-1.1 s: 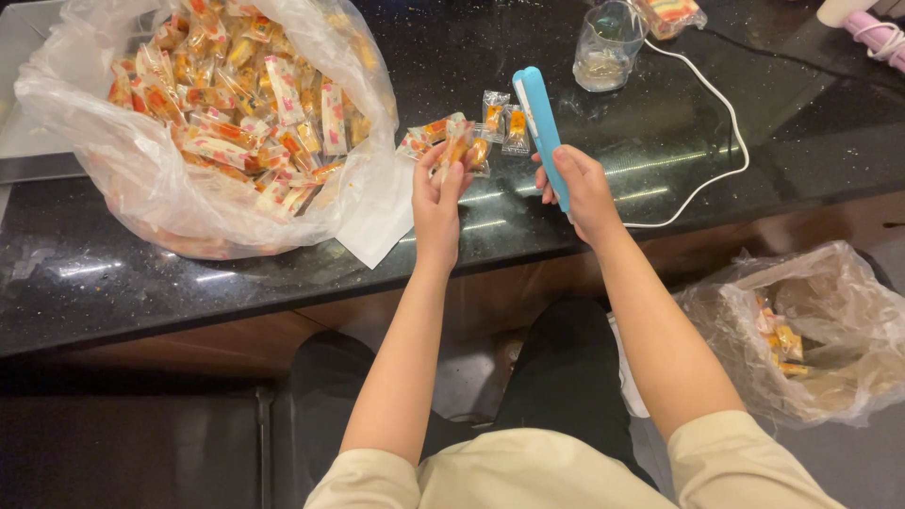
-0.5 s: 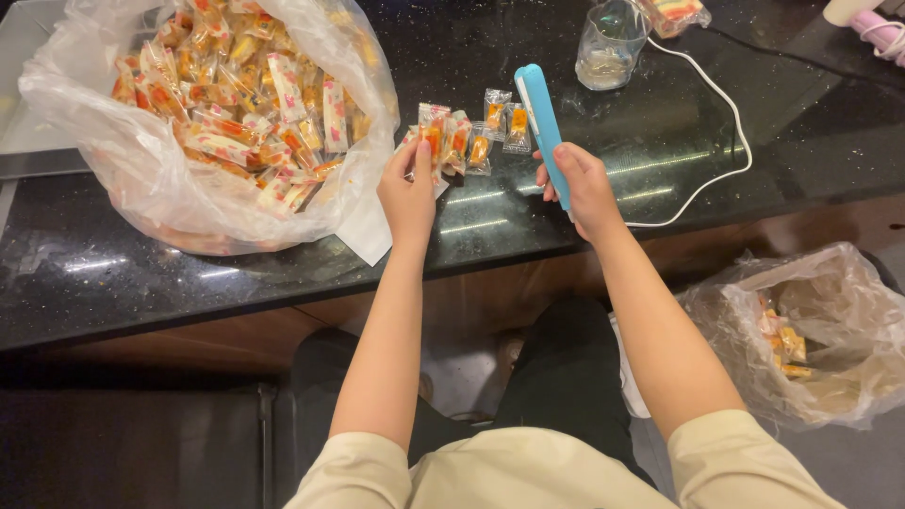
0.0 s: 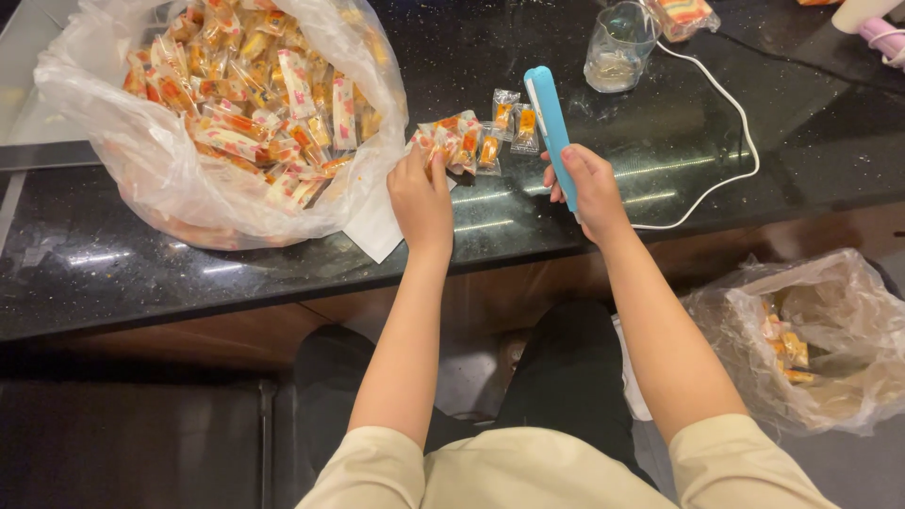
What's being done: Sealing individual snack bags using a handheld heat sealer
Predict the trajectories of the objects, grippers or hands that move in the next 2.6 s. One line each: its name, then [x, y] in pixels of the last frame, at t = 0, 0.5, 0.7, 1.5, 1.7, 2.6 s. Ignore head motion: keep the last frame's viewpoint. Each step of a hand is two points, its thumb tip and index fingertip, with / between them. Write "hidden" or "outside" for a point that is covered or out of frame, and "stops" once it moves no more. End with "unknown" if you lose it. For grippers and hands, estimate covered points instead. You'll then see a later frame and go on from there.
orange snack packet with floral wrapper: [428, 147] [429, 182] stops
white and pink patterned snack packet: [344, 112] [344, 112] [344, 112] [343, 103] [311, 74] [477, 144]
left hand: [438, 154]/[421, 145] [388, 136]/[388, 113] [322, 119]/[316, 103] [353, 132]/[335, 126] [329, 97]/[317, 97] [479, 158]/[483, 160]

